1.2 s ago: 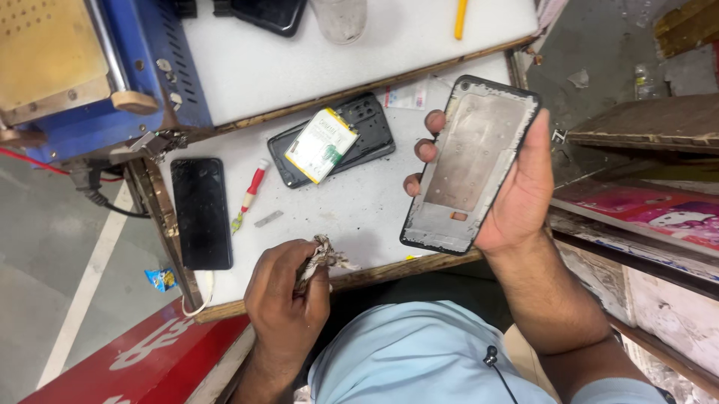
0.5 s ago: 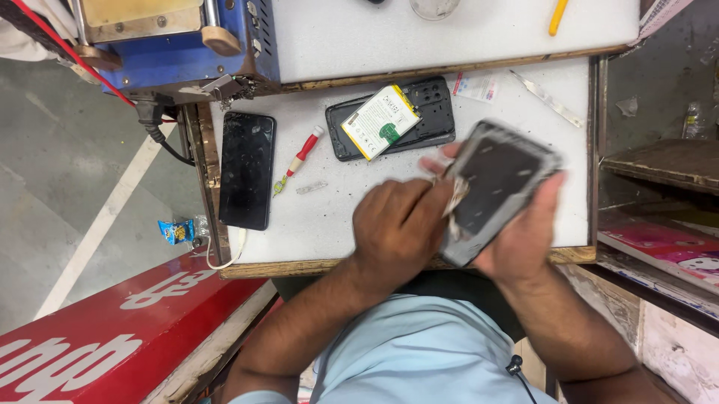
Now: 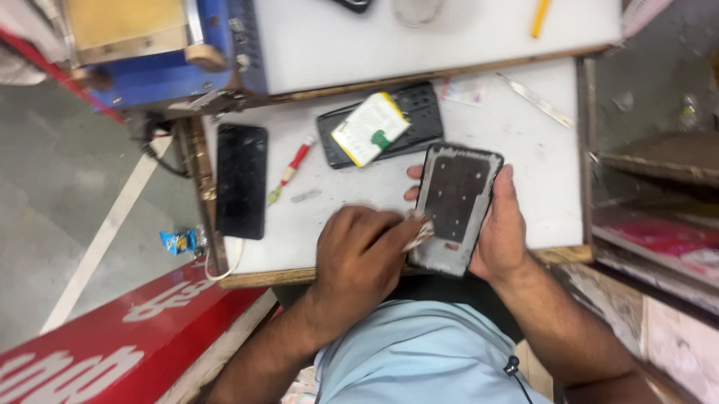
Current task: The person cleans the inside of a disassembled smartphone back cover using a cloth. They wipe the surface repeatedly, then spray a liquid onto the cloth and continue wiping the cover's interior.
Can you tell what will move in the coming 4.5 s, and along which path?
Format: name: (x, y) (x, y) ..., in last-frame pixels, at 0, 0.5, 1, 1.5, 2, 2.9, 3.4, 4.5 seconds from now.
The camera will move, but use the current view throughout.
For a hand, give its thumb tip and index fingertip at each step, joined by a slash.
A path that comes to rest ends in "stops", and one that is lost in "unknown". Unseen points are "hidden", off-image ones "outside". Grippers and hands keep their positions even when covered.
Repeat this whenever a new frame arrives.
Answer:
gray and black smartphone frame: (454, 209) (425, 241) (429, 248) (443, 248) (440, 256) (441, 248) (450, 234) (460, 242)
patterned cleaning cloth: (420, 232) (434, 204) (442, 202) (338, 201) (350, 218) (403, 208) (412, 213) (426, 214)
left hand: (398, 245)/(414, 226) (426, 211)/(429, 186) (429, 213)/(431, 196) (337, 205)/(330, 188) (349, 218)/(349, 196) (402, 215)/(397, 198) (417, 218)/(409, 195) (421, 221)/(422, 197)
right hand: (515, 168)/(433, 161) (460, 202)/(421, 188) (457, 206)/(420, 195) (484, 196)/(420, 193) (483, 206)/(419, 202) (482, 213)/(427, 199) (499, 200)/(438, 179) (514, 208)/(451, 220)

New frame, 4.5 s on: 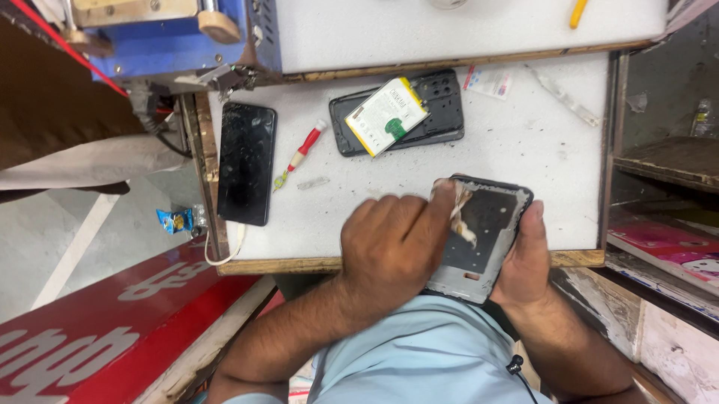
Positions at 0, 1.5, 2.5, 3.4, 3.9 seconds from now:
gray and black smartphone frame: (477, 238) (473, 217) (446, 218) (455, 215) (456, 214)
patterned cleaning cloth: (460, 211) (351, 244) (310, 202) stops
small metal razor blade: (312, 183) (312, 183) hidden (440, 174) (442, 174)
left hand: (443, 215)/(449, 190) (363, 238)/(358, 224) (330, 193)/(325, 189) (440, 184)/(436, 162) (439, 184)/(436, 167)
right hand: (539, 206)/(470, 214) (489, 191)/(468, 154) (456, 190)/(430, 171) (460, 196)/(433, 175) (458, 201)/(436, 176)

